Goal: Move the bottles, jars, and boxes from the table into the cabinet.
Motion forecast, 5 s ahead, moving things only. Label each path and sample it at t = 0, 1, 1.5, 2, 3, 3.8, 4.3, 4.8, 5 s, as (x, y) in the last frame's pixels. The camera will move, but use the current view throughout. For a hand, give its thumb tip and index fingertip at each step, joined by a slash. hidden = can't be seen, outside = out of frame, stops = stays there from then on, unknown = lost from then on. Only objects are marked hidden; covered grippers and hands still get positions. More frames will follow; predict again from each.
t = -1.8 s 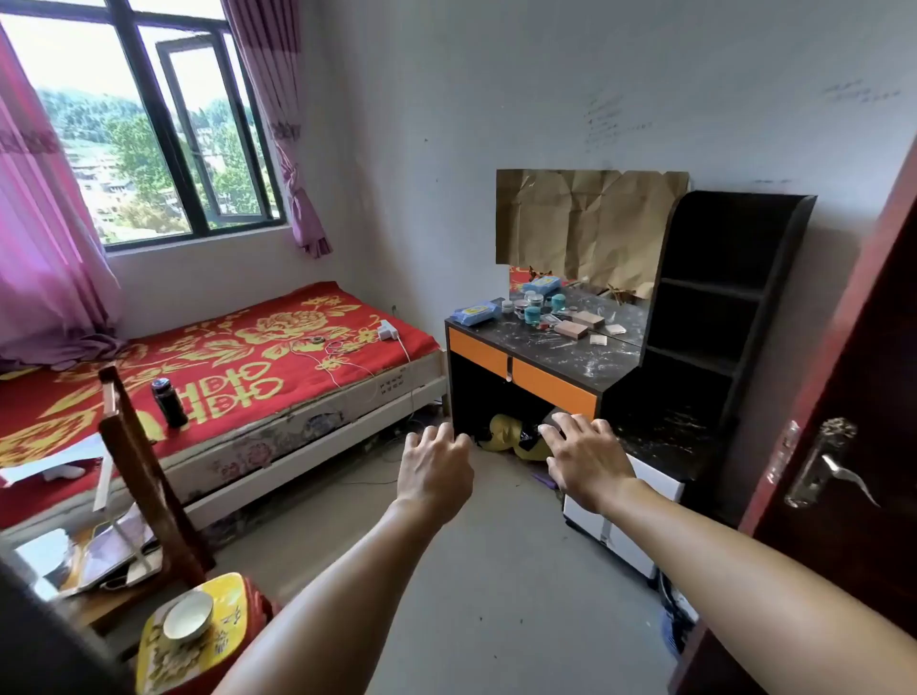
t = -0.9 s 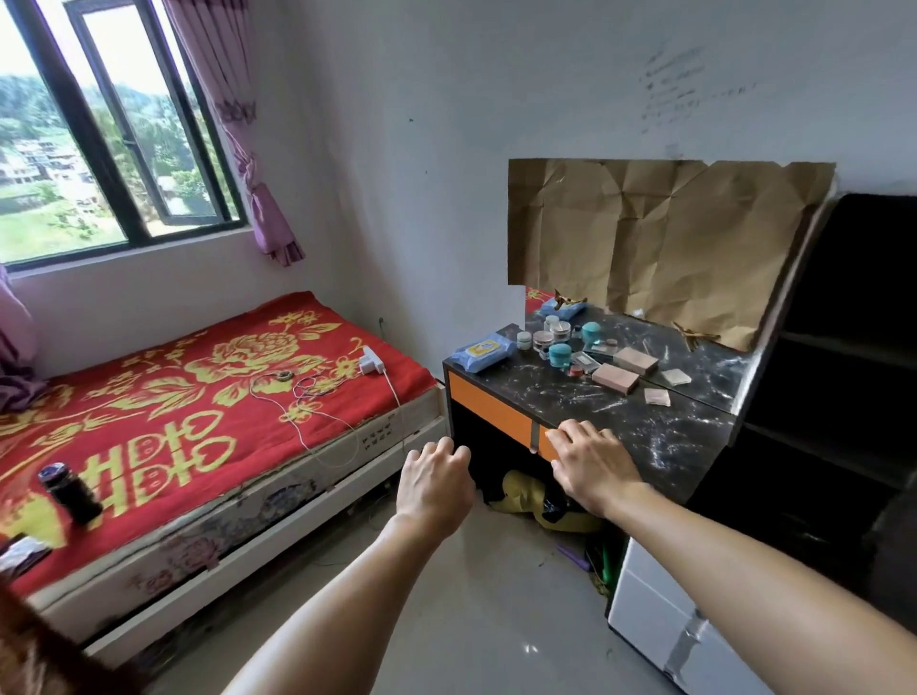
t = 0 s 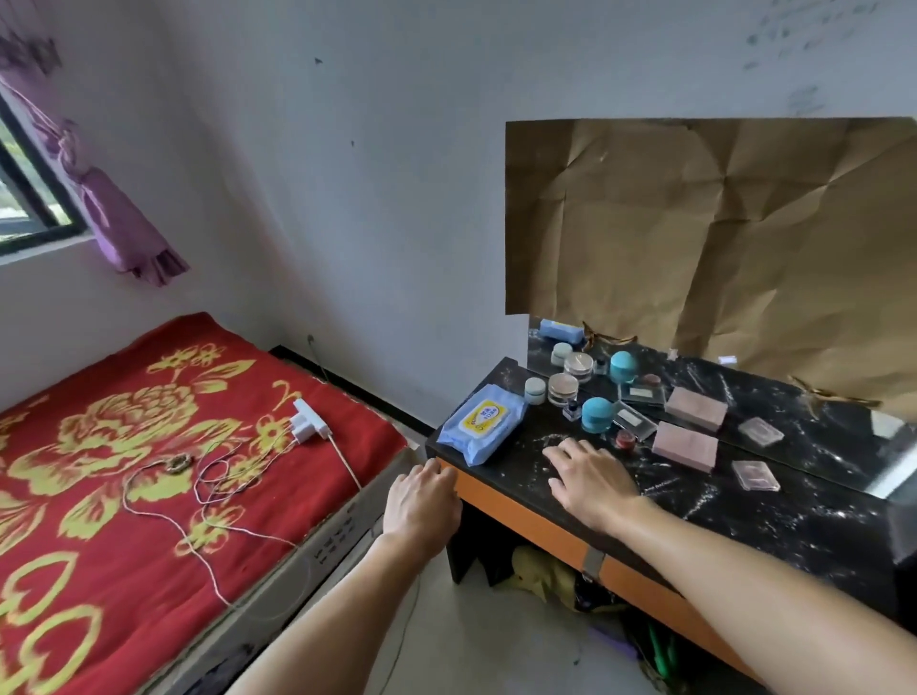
clear round jar with pink contents: (563, 388) (563, 388) (564, 379) (609, 412) outside outside outside outside outside
small white jar: (534, 390) (534, 390) (534, 390) (559, 383) (916, 579) outside outside outside outside
left hand: (455, 482)/(453, 480) (506, 383)/(508, 382) (532, 386)/(540, 373) (559, 386)/(568, 371) (915, 594)/outside outside outside outside outside
right hand: (549, 475)/(548, 452) (549, 389)/(557, 365) (557, 385)/(568, 367) (595, 420)/(615, 395) outside outside outside outside outside

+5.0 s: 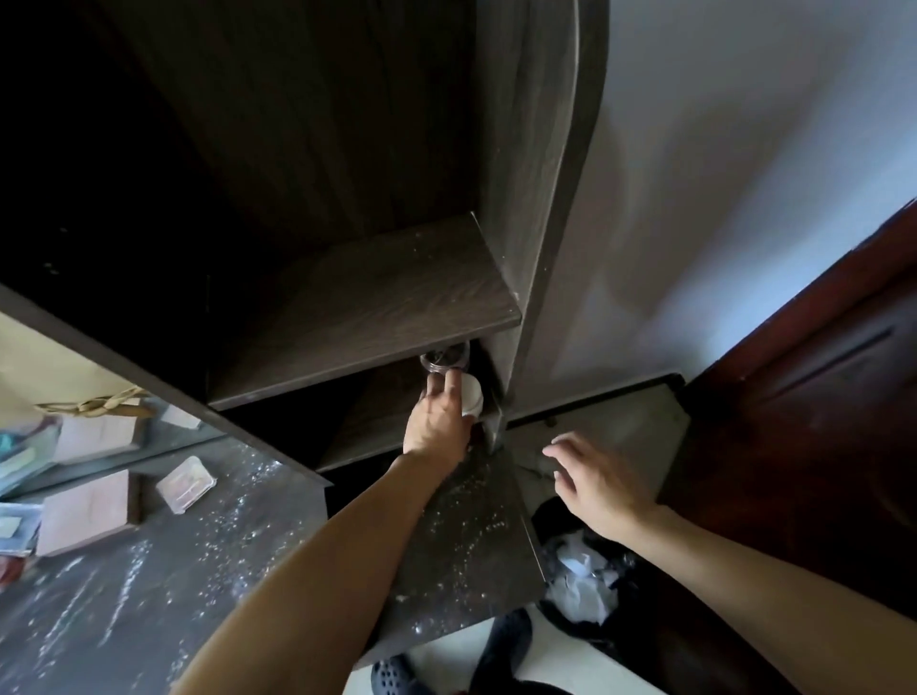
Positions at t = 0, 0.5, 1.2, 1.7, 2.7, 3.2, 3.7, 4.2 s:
teal jar: outside outside outside outside outside outside outside (413, 566)
small dark square bottle: outside outside outside outside outside outside outside (314, 574)
left hand: (468, 419)/(456, 369) (345, 490)/(347, 466) outside outside outside outside outside/(167, 676) (316, 584)/(327, 552)
right hand: (560, 488)/(549, 462) (463, 507)/(449, 484) outside outside outside outside/(29, 670) outside (392, 603)/(423, 530)

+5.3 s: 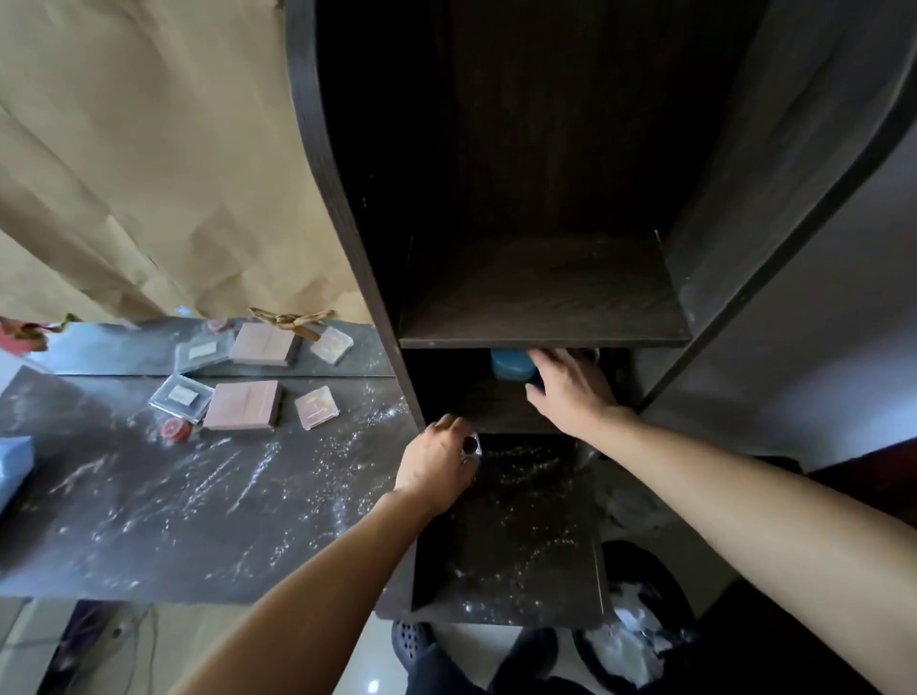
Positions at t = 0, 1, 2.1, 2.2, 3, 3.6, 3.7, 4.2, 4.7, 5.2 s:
small dark square bottle: (470, 447) (520, 402) stops
tiny red round pot: (175, 430) (175, 430) hidden hidden hidden hidden (286, 499) (461, 421) (511, 327) (546, 259)
clear black rectangular case with label: (182, 397) (182, 397) (182, 397) (182, 397) (167, 403) (347, 483) (398, 501) (611, 385) (611, 247) (624, 265)
left hand: (475, 452)/(470, 433) (411, 459)/(412, 443) (174, 429)/(182, 410) (161, 431)/(166, 416) (95, 470)/(88, 455) (245, 500)/(237, 480) (290, 512)/(281, 493) (477, 433)/(471, 383) (525, 338)/(510, 299) (550, 269)/(548, 249)
right hand: (528, 386)/(530, 355) (488, 480)/(476, 455) (226, 427)/(228, 411) (213, 413)/(214, 398) (152, 431)/(172, 389) (323, 528)/(351, 445) (375, 549)/(403, 460) (584, 443)/(650, 351) (578, 273)/(634, 226) (637, 328)/(639, 299)

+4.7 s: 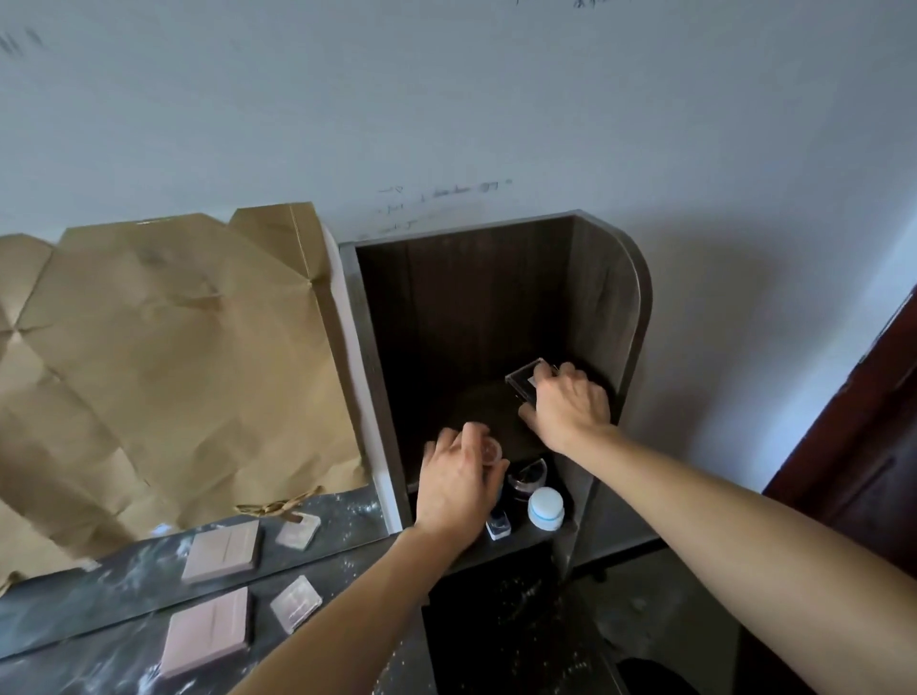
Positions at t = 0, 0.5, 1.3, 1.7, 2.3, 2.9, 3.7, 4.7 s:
tiny red round pot: (490, 451) (494, 399) (490, 388) stops
pink box: (205, 631) (205, 631) (205, 631) (205, 631) (205, 631) (208, 620) (302, 630) (460, 412)
small clear pink square compact: (297, 603) (297, 603) (297, 603) (297, 603) (297, 603) (298, 603) (416, 651) (598, 509)
left hand: (503, 456)/(484, 431) (500, 404)/(494, 392) (419, 607)/(415, 587) outside (168, 687)/(161, 647) (203, 658)/(200, 597) (323, 674)/(286, 605) (483, 428)/(454, 401)
right hand: (520, 403)/(543, 366) (571, 429)/(565, 410) (519, 590)/(502, 568) (387, 674)/(370, 656) (280, 621)/(273, 594) (287, 623)/(292, 582) (399, 633)/(406, 613) (589, 491)/(581, 478)

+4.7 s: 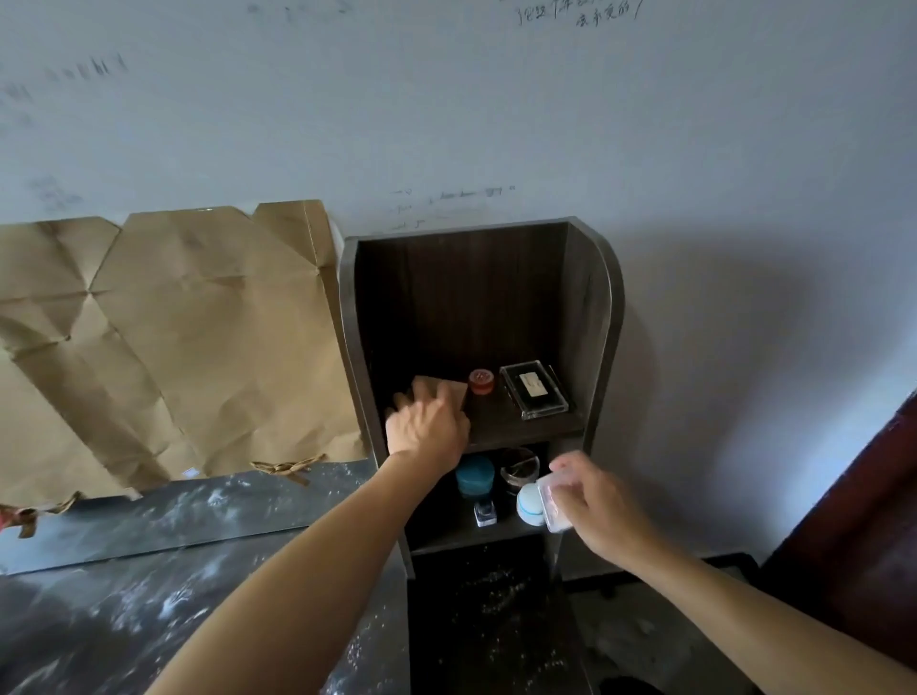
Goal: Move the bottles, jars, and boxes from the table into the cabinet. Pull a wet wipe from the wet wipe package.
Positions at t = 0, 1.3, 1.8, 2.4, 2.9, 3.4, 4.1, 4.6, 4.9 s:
pink box: (438, 396) (420, 418) stops
small clear pink square compact: (559, 500) (489, 416) stops
blue wet wipe package with yellow lid: outside outside outside outside outside outside outside outside (401, 640)
left hand: (463, 414)/(441, 387) (305, 617)/(310, 604) outside outside outside outside outside outside/(170, 674) (329, 628)/(331, 552)
right hand: (553, 482)/(550, 470) (382, 502)/(379, 489) outside outside outside outside outside outside (412, 656)/(460, 608)

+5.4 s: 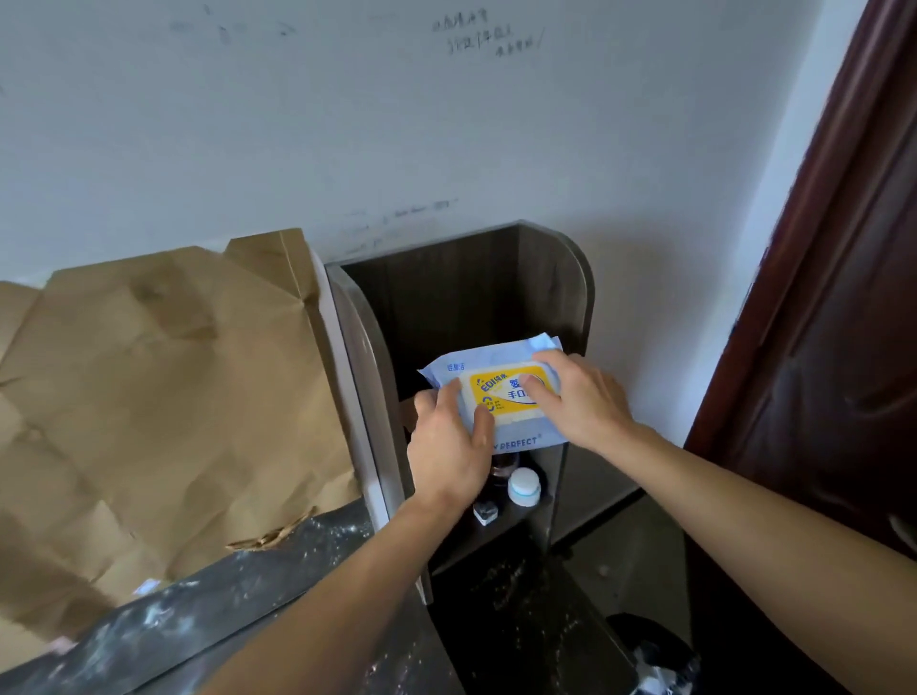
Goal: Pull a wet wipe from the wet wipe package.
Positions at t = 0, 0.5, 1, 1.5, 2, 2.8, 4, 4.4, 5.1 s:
blue wet wipe package with yellow lid: (500, 394) (471, 392) (479, 394) (478, 394) (485, 393) (479, 399) (483, 388) stops
white wet wipe: hidden hidden hidden hidden hidden hidden (476, 341) (547, 326) (567, 409)
left hand: (481, 401)/(454, 375) (461, 401)/(438, 391) (468, 400)/(428, 386) (499, 379)/(466, 385) (438, 369)/(441, 380) (434, 384)/(435, 395) (431, 367)/(434, 376) (450, 367)/(462, 375) (446, 361)/(424, 329)
right hand: (526, 375)/(537, 356) (491, 373)/(490, 353) (486, 358)/(484, 368) (487, 324)/(489, 323) (486, 362)/(480, 362) (483, 378)/(484, 388) (484, 296)/(475, 308) (556, 218)/(554, 226) (507, 345)/(491, 311)

